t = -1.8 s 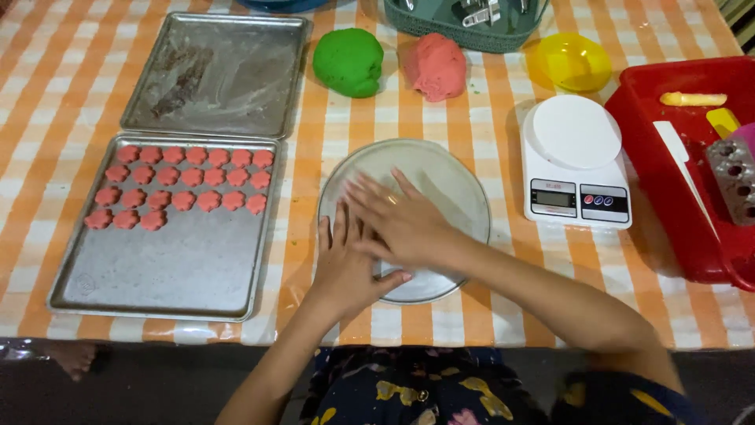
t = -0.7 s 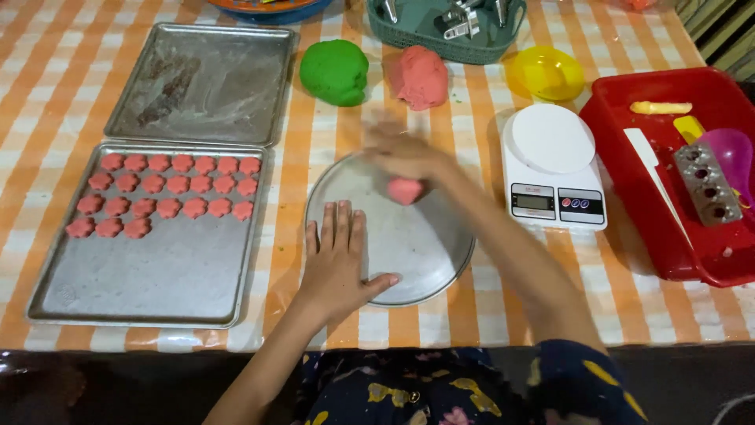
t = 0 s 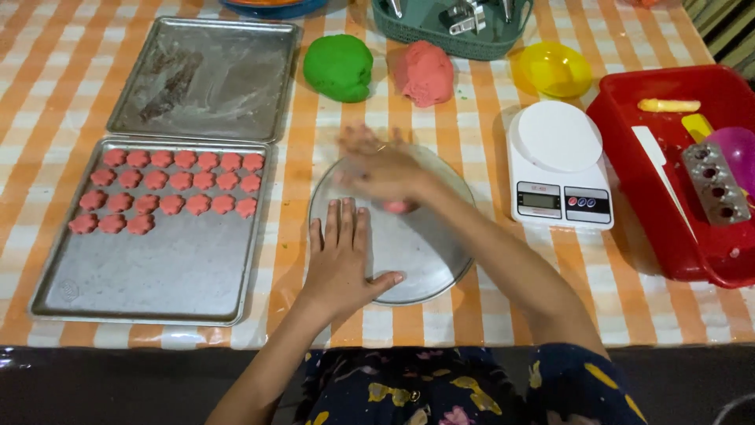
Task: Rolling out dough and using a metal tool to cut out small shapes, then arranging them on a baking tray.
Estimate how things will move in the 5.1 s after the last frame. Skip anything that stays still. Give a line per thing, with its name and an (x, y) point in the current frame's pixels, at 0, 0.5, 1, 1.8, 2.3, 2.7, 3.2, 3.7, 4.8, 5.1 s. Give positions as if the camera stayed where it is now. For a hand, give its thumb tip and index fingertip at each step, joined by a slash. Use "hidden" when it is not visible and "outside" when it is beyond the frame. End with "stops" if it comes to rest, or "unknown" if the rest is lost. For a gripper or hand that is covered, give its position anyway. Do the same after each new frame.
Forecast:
small pink dough piece: (400, 202) hidden hidden (415, 214) (404, 213) stops
steel rolling pin: hidden hidden hidden hidden hidden hidden hidden (721, 153) (401, 205) (405, 224)
left hand: (405, 277)/(362, 212) (405, 276)/(363, 212) (405, 276)/(363, 211) (407, 279)/(368, 212) (407, 277)/(368, 212) (408, 278)/(368, 211) (407, 274)/(368, 207) (403, 271)/(367, 203) (372, 214)/(375, 186) (373, 250)/(382, 217)
right hand: (341, 181)/(336, 153) (366, 184)/(368, 151) (368, 190)/(365, 163) (418, 226)/(400, 202) (389, 180)/(384, 156) (387, 161)/(379, 139) (679, 184)/(661, 175) (704, 167)/(701, 167) (437, 215)/(433, 189) (442, 240)/(438, 200)

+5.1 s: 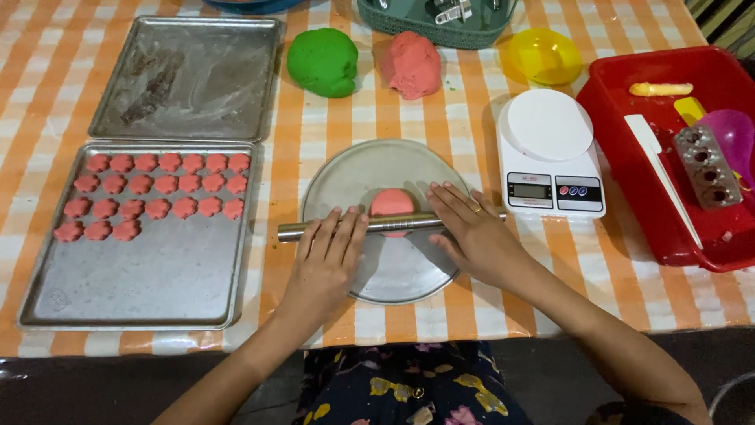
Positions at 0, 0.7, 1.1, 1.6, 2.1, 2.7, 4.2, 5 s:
steel rolling pin: (392, 223) (390, 188) (386, 214) (391, 223) (390, 184) (389, 222) (394, 197) (395, 247)
left hand: (360, 251)/(367, 218) (374, 184)/(354, 163) (377, 241)/(355, 194) (381, 247)/(355, 203) (369, 158)/(360, 134) (381, 245)/(355, 199) (369, 172)/(357, 150) (381, 291)/(361, 235)
right hand: (429, 238)/(425, 198) (412, 160)/(415, 144) (419, 215)/(418, 177) (423, 217)/(426, 177) (412, 142)/(420, 115) (420, 226)/(422, 184) (414, 160)/(415, 133) (439, 269)/(434, 222)

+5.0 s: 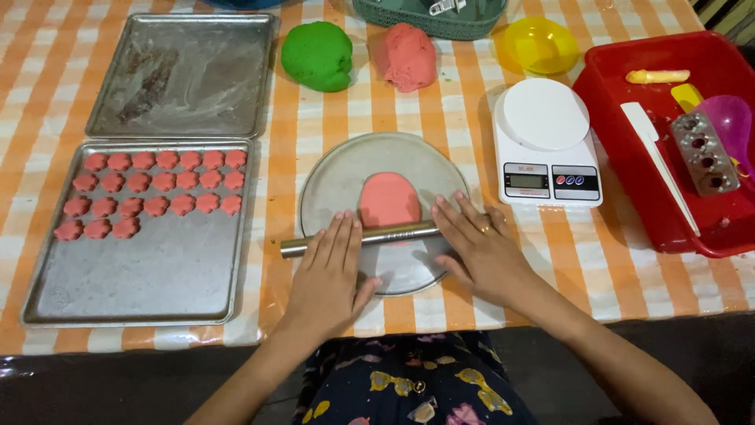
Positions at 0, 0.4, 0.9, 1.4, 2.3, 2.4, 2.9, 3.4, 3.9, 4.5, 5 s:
small pink dough piece: (389, 207) (391, 202) (390, 202) (389, 200) (391, 198) (392, 199) (390, 202) (390, 201) (392, 223) stops
steel rolling pin: (393, 234) (392, 213) (392, 178) (392, 173) (396, 230) (394, 224) (392, 175) (390, 174) (389, 211) (397, 248) (393, 211)
left hand: (379, 278)/(358, 223) (377, 238)/(354, 192) (366, 148)/(356, 123) (356, 140)/(348, 128) (370, 263)/(352, 217) (374, 248)/(353, 205) (366, 131)/(350, 92) (353, 118)/(346, 97) (360, 182)/(358, 158) (370, 272)/(362, 227) (370, 199)/(364, 166)
right hand: (437, 255)/(432, 209) (422, 203)/(427, 168) (414, 130)/(414, 98) (418, 127)/(416, 112) (436, 258)/(435, 208) (428, 242)/(429, 193) (405, 130)/(409, 86) (409, 130)/(410, 101) (404, 199)/(409, 156) (425, 285)/(431, 227) (414, 203)/(417, 162)

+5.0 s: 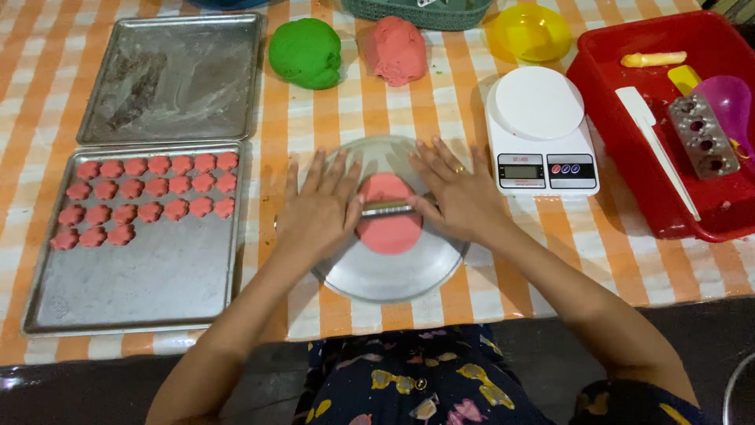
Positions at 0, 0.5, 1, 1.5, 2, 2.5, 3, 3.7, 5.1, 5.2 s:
small pink dough piece: (388, 215) (383, 148) stops
steel rolling pin: (387, 209) (385, 135) (384, 112) (385, 140) (388, 172) (387, 134) (386, 118) (387, 162) (385, 104) (384, 111)
round metal plate: (386, 218) (383, 155) stops
left hand: (363, 198)/(357, 165) (354, 116)/(347, 84) (322, 38)/(322, 24) (357, 125)/(342, 104) (366, 208)/(346, 159) (359, 102)/(349, 77) (339, 53)/(332, 44) (355, 179)/(341, 143) (336, 32)/(332, 19) (343, 55)/(338, 48)
right hand: (408, 200)/(409, 159) (394, 110)/(405, 81) (429, 33)/(427, 26) (413, 116)/(421, 93) (434, 190)/(428, 148) (406, 104)/(413, 70) (417, 61)/(410, 46) (420, 184)/(421, 138) (420, 25)/(422, 18) (408, 53)/(409, 36)

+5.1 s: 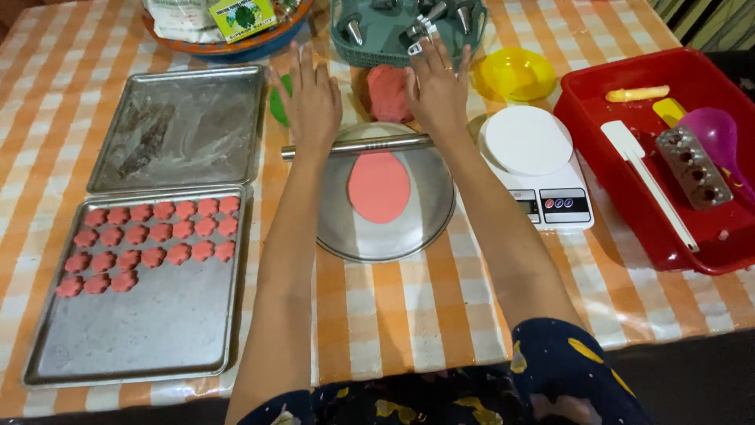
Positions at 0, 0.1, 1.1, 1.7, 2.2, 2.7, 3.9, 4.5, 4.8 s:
small pink dough piece: (379, 187) (379, 187) (377, 188) (370, 200) stops
steel rolling pin: (379, 144) (378, 150) (381, 196) (388, 218) (509, 200) (647, 182) (634, 179) stops
metal cookie cutter with black handle: (692, 168) (692, 168) (692, 168) (692, 168) (692, 168) (692, 168) (698, 132) (392, 250) (392, 263)
left hand: (330, 82)/(327, 71) (338, 102)/(333, 96) (367, 224)/(343, 182) (356, 266)/(349, 224) (328, 257)/(315, 216) (370, 296)/(364, 253) (372, 307)/(366, 264) (364, 251)/(352, 220) (361, 251)/(365, 222)
right hand: (408, 73)/(409, 67) (398, 98)/(399, 82) (407, 223)/(413, 179) (433, 237)/(423, 205) (557, 243)/(552, 218) (676, 207)/(667, 201) (731, 138)/(718, 117) (421, 308)/(412, 269) (435, 245)/(415, 237)

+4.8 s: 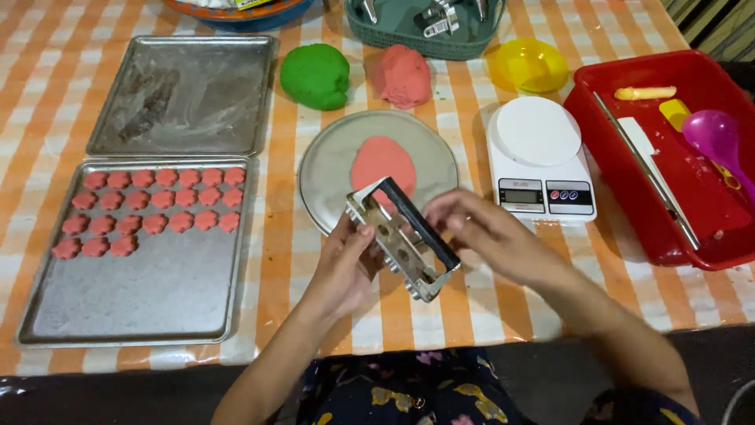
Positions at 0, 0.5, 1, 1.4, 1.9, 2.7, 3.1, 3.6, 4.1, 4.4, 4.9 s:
metal cookie cutter with black handle: (402, 238) (410, 156) (386, 169) (386, 169) (385, 169) (386, 178) (383, 197) (386, 198) (385, 168) stops
left hand: (371, 224)/(374, 198) (391, 265)/(369, 216) (397, 282)/(380, 239) (396, 282)/(380, 237) (396, 282)/(377, 237) (413, 96)/(421, 90) (399, 125)/(417, 120) (387, 129)/(417, 119) (391, 113)/(415, 108) (390, 122)/(416, 110) (390, 115)/(416, 106)
right hand: (447, 222)/(425, 214) (407, 130)/(400, 143) (372, 144)/(374, 161) (373, 145)/(377, 162) (376, 142)/(390, 152) (387, 125)/(383, 109) (334, 135)/(335, 96) (334, 130)/(333, 91) (407, 200)/(400, 150) (403, 194)/(396, 157) (435, 140)/(418, 128)

